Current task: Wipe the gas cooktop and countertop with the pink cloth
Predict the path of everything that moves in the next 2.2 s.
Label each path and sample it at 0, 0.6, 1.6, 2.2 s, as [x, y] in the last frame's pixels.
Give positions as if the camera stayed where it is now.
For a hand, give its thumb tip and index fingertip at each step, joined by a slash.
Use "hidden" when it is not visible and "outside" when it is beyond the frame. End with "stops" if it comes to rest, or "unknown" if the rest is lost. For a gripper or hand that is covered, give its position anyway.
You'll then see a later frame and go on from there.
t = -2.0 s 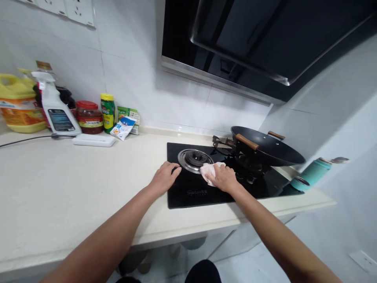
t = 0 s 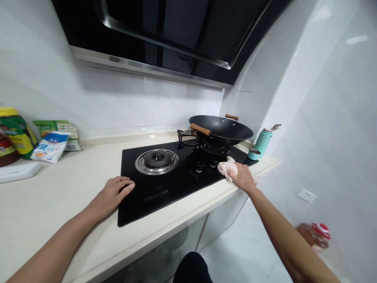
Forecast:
pink cloth: [229, 169] [205, 185] [120, 242] [174, 216]
left hand: [134, 186]/[135, 186] [137, 187]/[139, 186] [10, 267]/[25, 256] [15, 268]/[28, 255]
right hand: [229, 171]/[233, 164] [204, 191]/[210, 182] [124, 239]/[127, 218] [202, 193]/[198, 179]

